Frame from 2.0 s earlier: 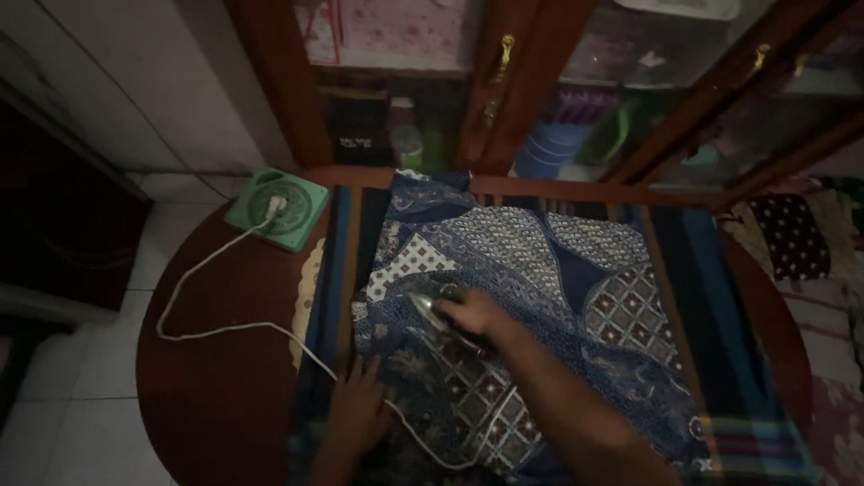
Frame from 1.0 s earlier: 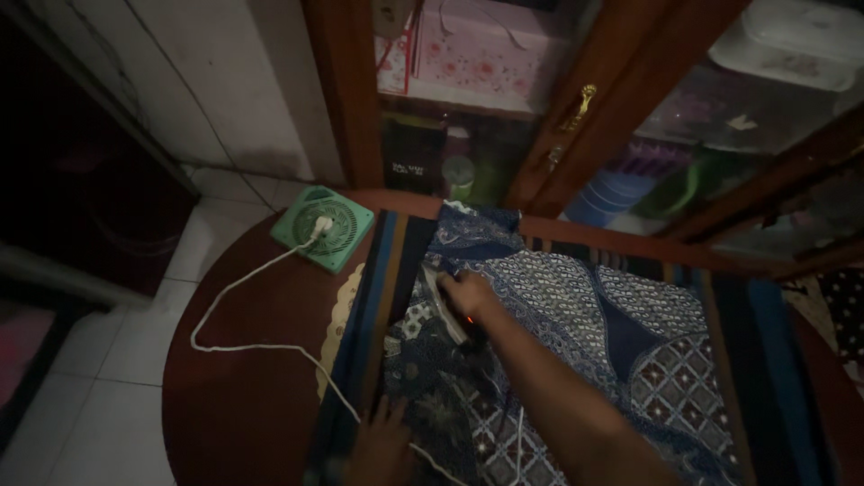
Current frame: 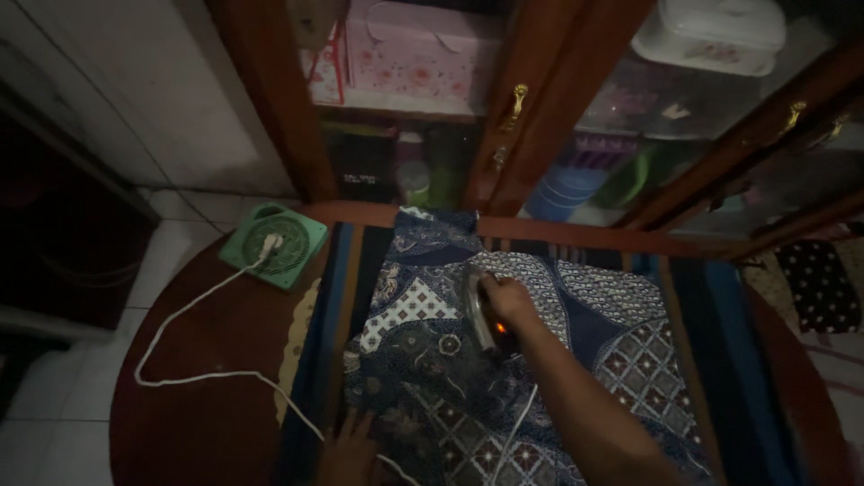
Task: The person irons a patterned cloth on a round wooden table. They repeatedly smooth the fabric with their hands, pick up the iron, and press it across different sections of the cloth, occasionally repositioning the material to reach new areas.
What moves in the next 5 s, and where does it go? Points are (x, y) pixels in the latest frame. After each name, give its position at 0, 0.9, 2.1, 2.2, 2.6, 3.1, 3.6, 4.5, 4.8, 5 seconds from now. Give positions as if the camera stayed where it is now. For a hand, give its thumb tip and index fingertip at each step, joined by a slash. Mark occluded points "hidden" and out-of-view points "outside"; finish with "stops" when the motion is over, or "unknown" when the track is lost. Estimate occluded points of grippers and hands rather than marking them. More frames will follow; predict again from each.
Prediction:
black and silver corded iron: (489, 315) (515, 301) (607, 316) (614, 316) (639, 328) (661, 356) (655, 370) (556, 350) (514, 348) (490, 349)
left hand: (381, 462)/(365, 458) (382, 458)/(372, 451) (416, 441)/(404, 435) (421, 437)/(409, 436) (420, 455)/(409, 446) (427, 452)/(431, 437) (423, 468)/(423, 461) outside outside outside
right hand: (483, 275)/(489, 294) (511, 281)/(519, 277) (610, 306)/(616, 284) (621, 311)/(628, 289) (642, 317)/(654, 299) (685, 315)/(691, 346) (674, 334)/(666, 345) (550, 320)/(545, 321) (511, 324)/(507, 328) (486, 325)/(483, 331)

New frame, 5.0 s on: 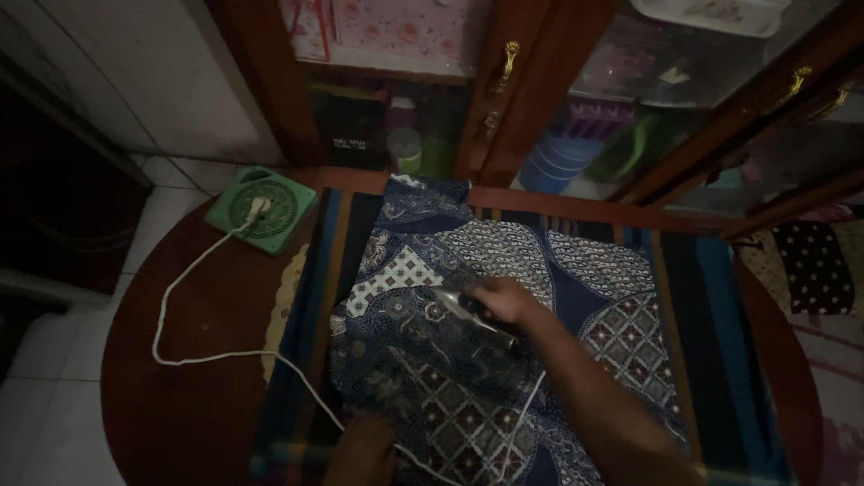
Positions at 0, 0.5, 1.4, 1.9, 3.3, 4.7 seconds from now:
black and silver corded iron: (477, 312) (430, 323) (394, 284) (435, 272) (516, 273) (613, 289)
left hand: (389, 453)/(387, 450) (388, 455)/(384, 450) (386, 394)/(383, 382) (393, 393)/(386, 380) (410, 392)/(408, 384) (443, 411)/(437, 393)
right hand: (473, 287)/(471, 295) (413, 298)/(420, 301) (377, 260)/(394, 269) (423, 245)/(434, 259) (516, 237)/(521, 253) (610, 273)/(625, 257)

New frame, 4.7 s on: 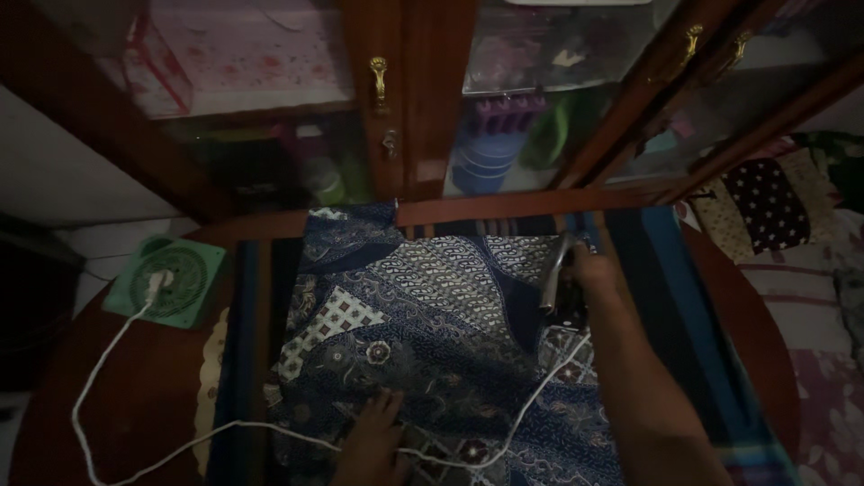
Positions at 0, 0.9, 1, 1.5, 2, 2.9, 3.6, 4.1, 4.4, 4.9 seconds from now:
black and silver corded iron: (566, 282) (592, 304) (597, 307) (576, 316) (509, 318) (400, 336) (341, 352) (314, 344) (332, 336) (396, 323)
left hand: (405, 462)/(397, 441) (405, 455)/(395, 451) (405, 455)/(396, 450) (406, 459)/(394, 450) (386, 443)/(378, 434) (337, 430)/(325, 424) (279, 384)/(262, 377) (270, 378)/(262, 380) (274, 381)/(250, 355) (321, 360)/(297, 329)
right hand: (560, 268)/(572, 246) (600, 278)/(616, 275) (615, 263)/(618, 287) (578, 273)/(578, 293) (503, 289)/(502, 302) (381, 315)/(399, 319) (318, 338)/(343, 328) (286, 324)/(314, 328) (306, 317)/(331, 316) (379, 291)/(403, 295)

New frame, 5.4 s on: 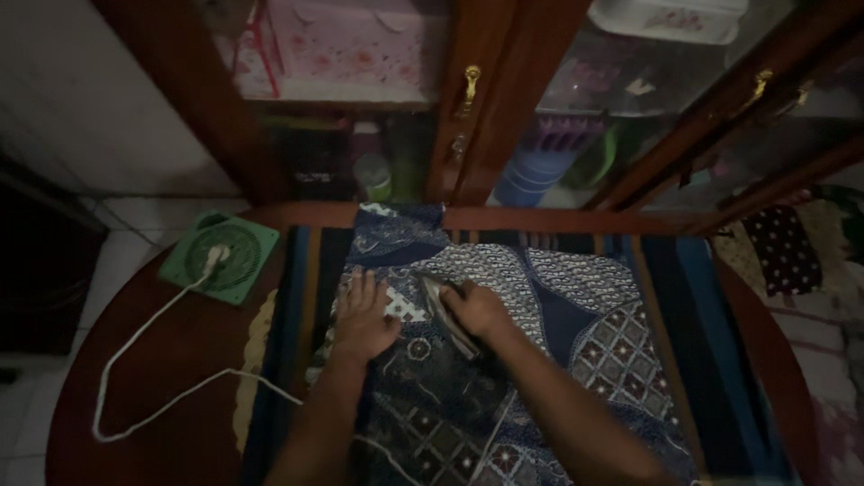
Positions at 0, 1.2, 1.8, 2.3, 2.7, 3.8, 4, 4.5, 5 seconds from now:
black and silver corded iron: (454, 317) (548, 299) (596, 303) (615, 304) (628, 331) (577, 344) (552, 351) (493, 357) (441, 368)
left hand: (395, 318)/(379, 283) (464, 341)/(436, 288) (464, 343)/(434, 289) (464, 342)/(434, 289) (461, 344)/(432, 289) (391, 375)/(352, 326) (383, 378)/(343, 328) (334, 374)/(306, 349) (320, 391)/(301, 393)
right hand: (444, 288)/(462, 291) (543, 280)/(555, 270) (600, 288)/(608, 273) (622, 284)/(633, 278) (655, 291)/(653, 317) (581, 315)/(579, 325) (553, 318)/(551, 328) (485, 328)/(487, 330) (425, 344)/(436, 349)

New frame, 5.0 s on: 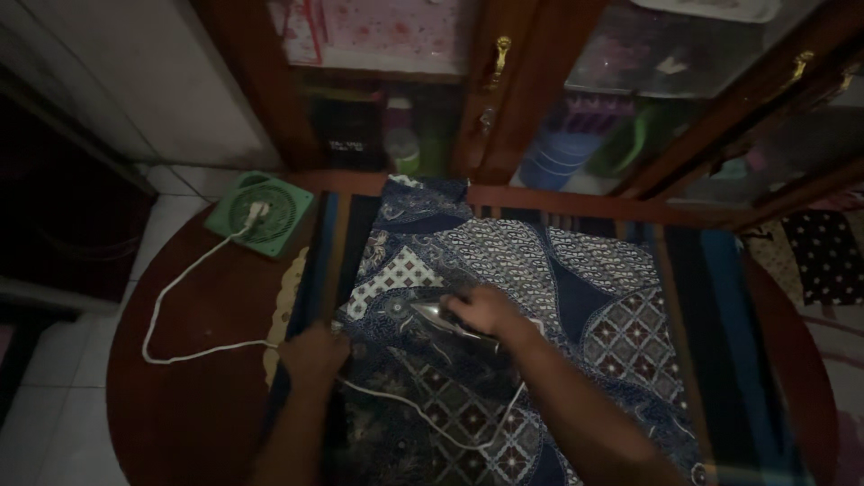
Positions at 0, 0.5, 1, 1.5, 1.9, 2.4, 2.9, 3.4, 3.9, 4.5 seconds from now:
black and silver corded iron: (456, 324) (411, 327) (395, 316) (393, 302) (395, 283) (401, 276) (454, 275) (487, 270) (495, 262) (559, 277)
left hand: (342, 339)/(324, 340) (332, 339)/(324, 340) (332, 336)/(323, 334) (347, 321)/(346, 301) (357, 336)/(343, 299) (365, 312)/(344, 302) (413, 308)/(392, 274) (428, 309)/(398, 273) (430, 309)/(398, 272) (434, 316)/(398, 274)
right hand: (443, 299)/(453, 308) (393, 304)/(409, 307) (376, 293)/(392, 295) (376, 279)/(391, 280) (380, 254)/(394, 266) (386, 245)/(405, 258) (449, 245)/(465, 254) (490, 236)/(498, 254) (498, 228)/(509, 245) (564, 247)/(567, 253)

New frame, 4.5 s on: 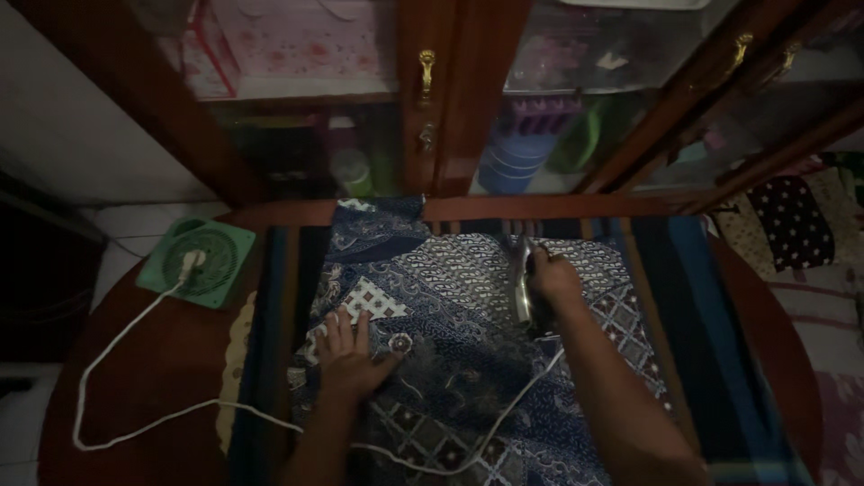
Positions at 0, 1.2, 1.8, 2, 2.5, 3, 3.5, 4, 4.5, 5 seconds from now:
black and silver corded iron: (532, 288) (609, 315) (626, 331) (619, 333) (578, 337) (527, 342) (455, 359) (397, 391) (359, 387) (354, 376)
left hand: (403, 351)/(360, 309) (403, 354)/(360, 308) (404, 366)/(360, 311) (407, 367)/(360, 309) (406, 368)/(361, 311) (400, 368)/(357, 312) (302, 351)/(286, 342) (281, 366)/(280, 358) (275, 380)/(276, 363) (279, 377)/(273, 362)
right hand: (533, 256)/(538, 261) (628, 280)/(633, 288) (644, 291)/(643, 313) (624, 291)/(621, 301) (574, 306)/(570, 317) (525, 313)/(523, 319) (439, 346)/(449, 345) (369, 385)/(390, 389) (333, 385)/(351, 375) (326, 357)/(335, 348)

